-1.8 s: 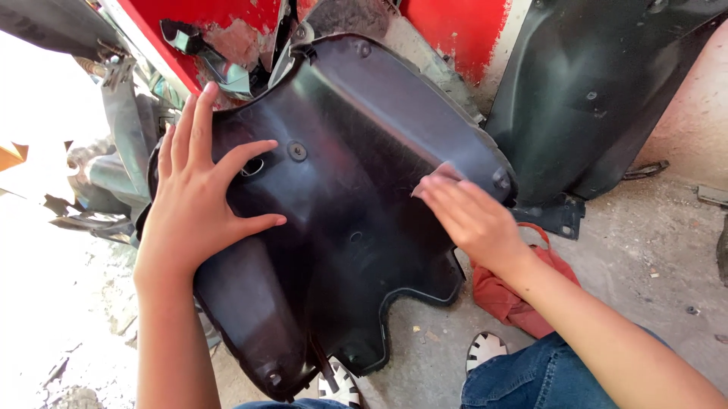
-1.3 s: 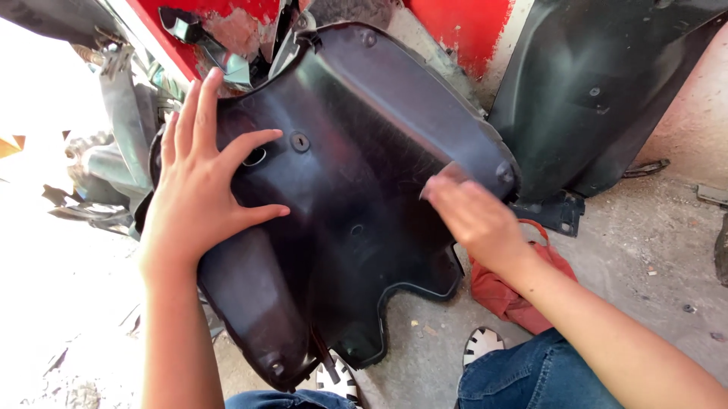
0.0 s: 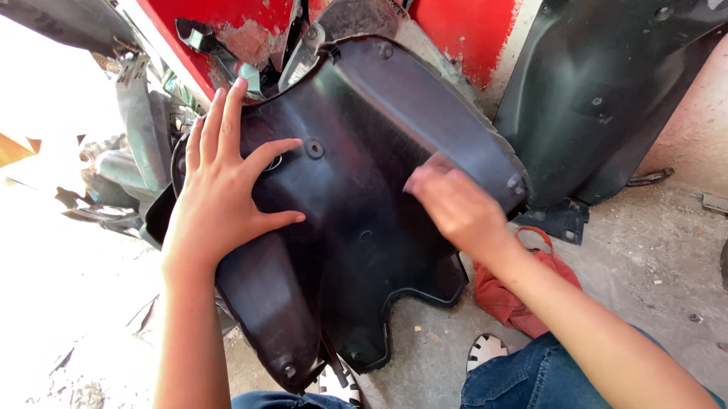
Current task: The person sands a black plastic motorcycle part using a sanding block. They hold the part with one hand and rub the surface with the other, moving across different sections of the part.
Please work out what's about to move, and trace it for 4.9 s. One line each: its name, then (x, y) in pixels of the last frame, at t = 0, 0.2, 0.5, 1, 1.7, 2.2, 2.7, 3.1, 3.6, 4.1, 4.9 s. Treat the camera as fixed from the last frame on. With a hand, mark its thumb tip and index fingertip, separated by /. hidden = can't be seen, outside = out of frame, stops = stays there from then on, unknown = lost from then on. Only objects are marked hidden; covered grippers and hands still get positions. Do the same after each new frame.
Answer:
small grey sanding block: (428, 174) (422, 181) (443, 153) (403, 181) (397, 183) (392, 187) (384, 163) (373, 171) (377, 174) (370, 195) (346, 185)
left hand: (299, 219)/(296, 143) (301, 219)/(300, 142) (302, 221)/(302, 144) (307, 225)/(309, 146) (307, 228)/(310, 150) (308, 224)/(311, 147) (314, 229)/(322, 149) (315, 235)/(325, 153) (315, 232)/(322, 151) (315, 228)/(320, 150) (322, 232)/(328, 152)
right hand: (426, 201)/(416, 186) (426, 198)/(418, 180) (430, 186)/(422, 167) (412, 201)/(400, 181) (400, 204)/(384, 180) (393, 214)/(376, 190) (383, 194)/(364, 170) (370, 201)/(353, 180) (381, 201)/(360, 178) (377, 215)/(356, 193) (357, 210)/(332, 187)

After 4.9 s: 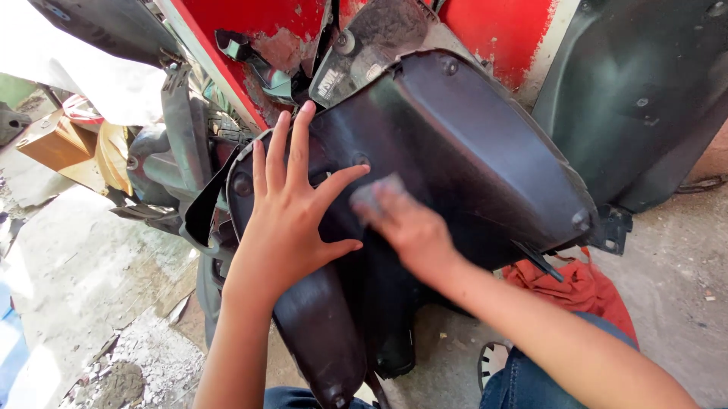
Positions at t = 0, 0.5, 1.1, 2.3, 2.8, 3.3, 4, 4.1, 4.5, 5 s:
black plastic motorcycle leg shield: (384, 216) (385, 218) (383, 222) (385, 225) (387, 227) (387, 226) (393, 223) (395, 225) (404, 230) (397, 228)
small grey sanding block: (377, 197) (365, 207) (402, 161) (394, 157) (382, 150) (392, 131) (367, 153) (379, 139) (386, 127) (374, 156)
left hand: (354, 248)/(362, 168) (361, 235)/(359, 168) (366, 237)/(363, 168) (364, 238)/(359, 171) (376, 250)/(373, 177) (370, 243)/(363, 167) (382, 251)/(376, 171) (380, 250)/(373, 171) (391, 258)/(384, 180) (382, 251)/(376, 173)
right hand: (387, 222)/(362, 199) (380, 231)/(356, 211) (389, 195)/(382, 169) (400, 179)/(384, 153) (386, 173)/(369, 149) (397, 159)/(380, 134) (377, 175)/(361, 148) (383, 166)/(368, 139) (388, 160)/(369, 131) (385, 182)/(367, 157)

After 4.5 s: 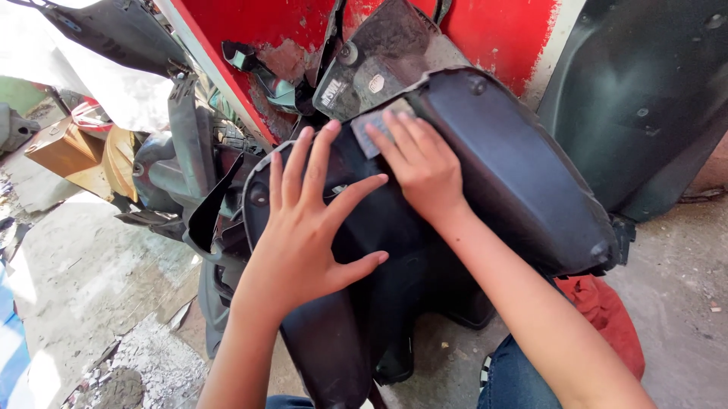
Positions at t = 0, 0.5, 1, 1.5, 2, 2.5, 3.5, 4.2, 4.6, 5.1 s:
black plastic motorcycle leg shield: (398, 228) (391, 226) (375, 224) (376, 225) stops
small grey sanding block: (382, 125) (370, 155) (355, 204) (338, 225) (370, 205) (353, 238) (357, 212) (367, 221) (332, 236) (334, 242)
left hand: (385, 257)/(378, 178) (377, 249)/(370, 171) (362, 240)/(345, 160) (359, 231)/(341, 151) (351, 211)/(312, 130) (348, 209)/(312, 132) (346, 208)/(313, 132) (346, 208)/(313, 133) (348, 211)/(316, 135) (347, 205)/(316, 129)
right hand: (385, 158)/(365, 129) (382, 181)/(363, 155) (367, 221)/(348, 199) (357, 245)/(339, 224) (371, 217)/(366, 201) (355, 239)/(356, 236) (359, 211)/(382, 200) (364, 245)/(352, 198) (345, 246)/(333, 225) (348, 268)/(330, 229)

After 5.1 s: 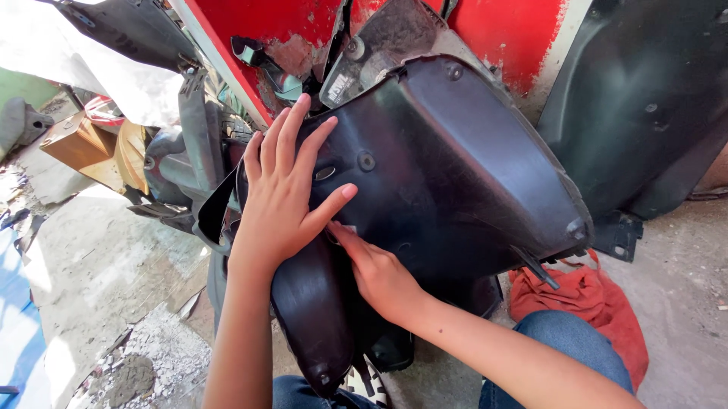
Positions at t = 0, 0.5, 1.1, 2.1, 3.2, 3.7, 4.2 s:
black plastic motorcycle leg shield: (387, 215) (388, 212) (386, 208) (379, 208) (381, 201) (383, 201) (387, 203)
small grey sanding block: (344, 231) (365, 223) (375, 207) (384, 198) (380, 206) (385, 195) (388, 187)
left hand: (356, 191)/(328, 121) (350, 183)/(330, 121) (357, 197)/(307, 110) (346, 263)/(331, 200) (352, 268)/(341, 211) (352, 270)/(346, 216) (354, 275)/(353, 220)
right hand: (357, 257)/(340, 218) (372, 256)/(353, 224) (377, 236)/(362, 209) (386, 232)/(367, 208) (390, 223)/(372, 200) (392, 220)/(374, 198) (394, 210)/(380, 186)

